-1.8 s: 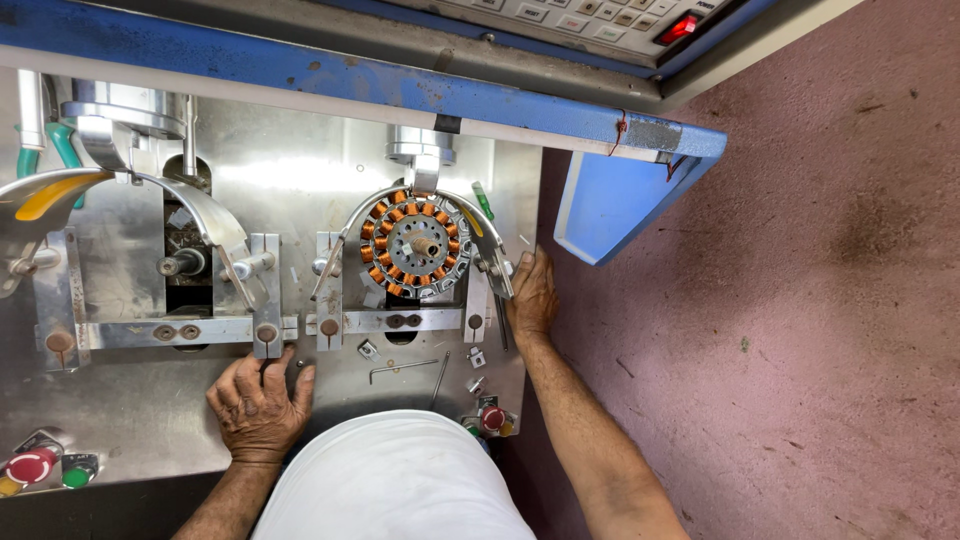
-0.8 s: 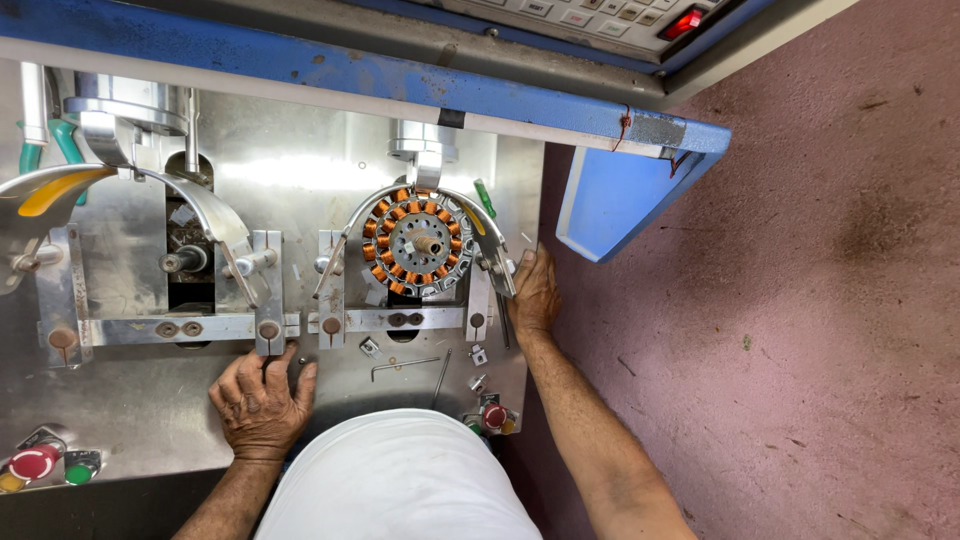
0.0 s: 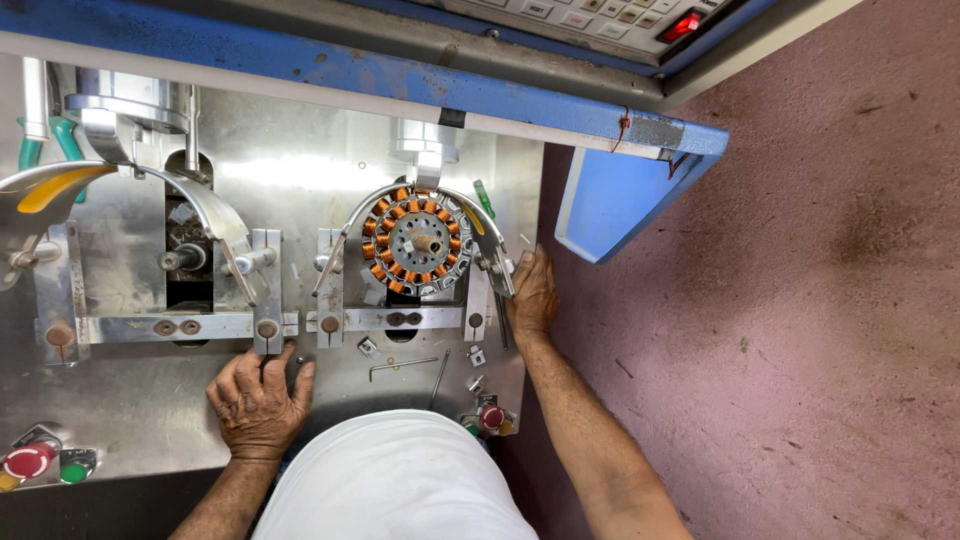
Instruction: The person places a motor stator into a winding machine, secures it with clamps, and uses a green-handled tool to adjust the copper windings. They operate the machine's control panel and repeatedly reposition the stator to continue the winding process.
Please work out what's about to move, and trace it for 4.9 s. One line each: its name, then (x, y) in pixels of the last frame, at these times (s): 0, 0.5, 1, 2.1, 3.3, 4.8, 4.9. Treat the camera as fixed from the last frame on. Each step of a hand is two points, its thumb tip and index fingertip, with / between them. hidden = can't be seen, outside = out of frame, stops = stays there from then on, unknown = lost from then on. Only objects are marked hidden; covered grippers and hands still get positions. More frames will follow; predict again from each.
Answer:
right hand: (528, 252)/(537, 245) (529, 252)/(539, 245) (528, 254)/(539, 246) (528, 253)/(537, 244) (528, 252)/(539, 245) (494, 346)/(529, 325) (494, 348)/(528, 325)

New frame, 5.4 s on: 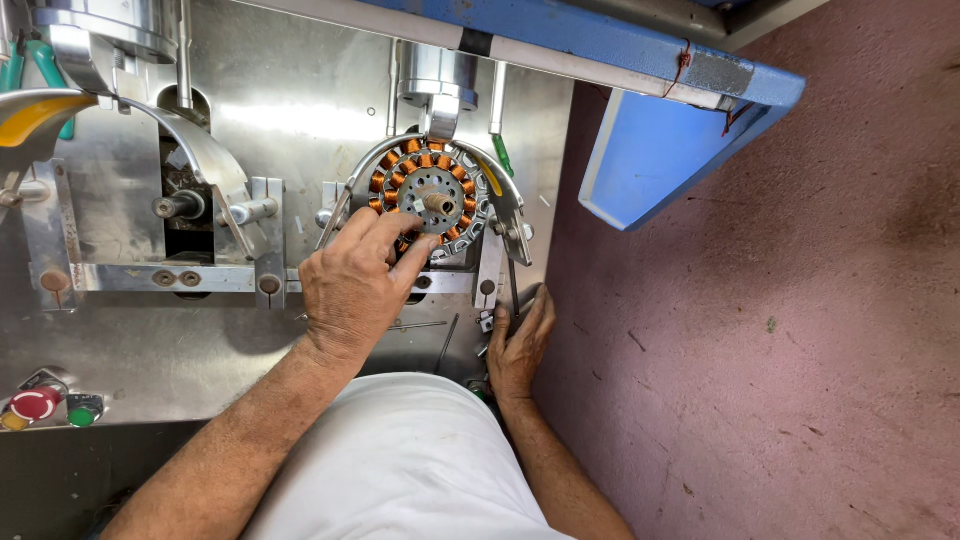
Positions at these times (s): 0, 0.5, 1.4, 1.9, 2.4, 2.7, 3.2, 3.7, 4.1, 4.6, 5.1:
thin copper wire: hidden (447, 234) (447, 217) (412, 232) (398, 269) (416, 252) (415, 236) (349, 244) (315, 288) (331, 284) (333, 285)
left hand: (432, 241)/(412, 228) (444, 240)/(440, 232) (430, 233)/(433, 215) (379, 235)/(385, 219) (302, 326)/(308, 295) (329, 292)/(334, 265) (301, 293)/(311, 274) (272, 324)/(284, 302) (208, 340)/(218, 319) (197, 352)/(209, 331) (194, 364)/(205, 344)
right hand: (503, 309)/(543, 287) (503, 307)/(543, 286) (499, 307)/(541, 284) (482, 319)/(487, 302) (434, 237)/(434, 230) (491, 212)/(492, 203) (518, 183)/(516, 183) (421, 118)/(430, 135) (421, 251)/(406, 238) (458, 231)/(455, 233) (465, 210)/(469, 213)

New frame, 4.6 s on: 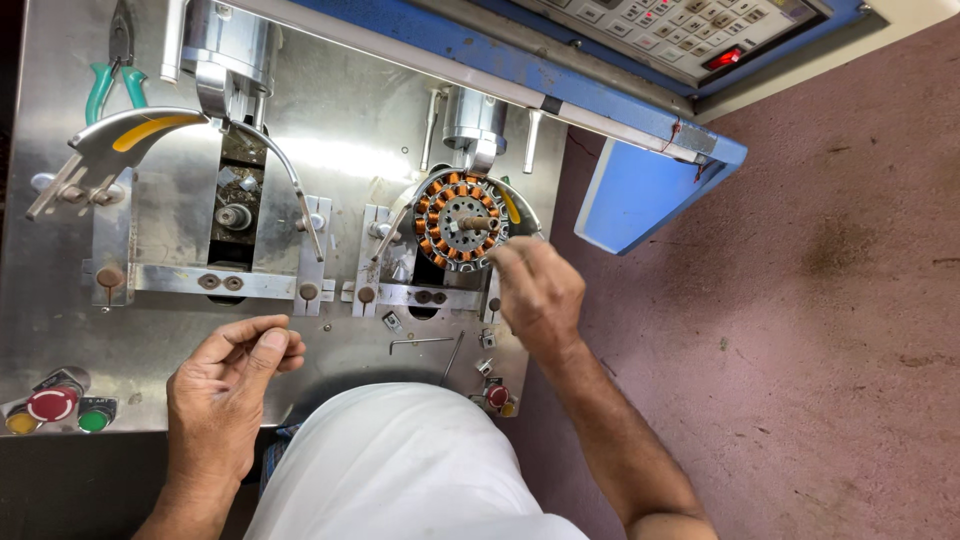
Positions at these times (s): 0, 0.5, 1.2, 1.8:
thin copper wire: (393, 285) (393, 286) (396, 291) (437, 322)
left hand: (280, 335)/(286, 320) (275, 346)/(281, 331) (293, 372)/(300, 355) (395, 413)/(400, 394)
right hand: (496, 248)/(493, 250) (501, 233)/(503, 235) (496, 213)/(494, 214) (463, 255)/(471, 244)

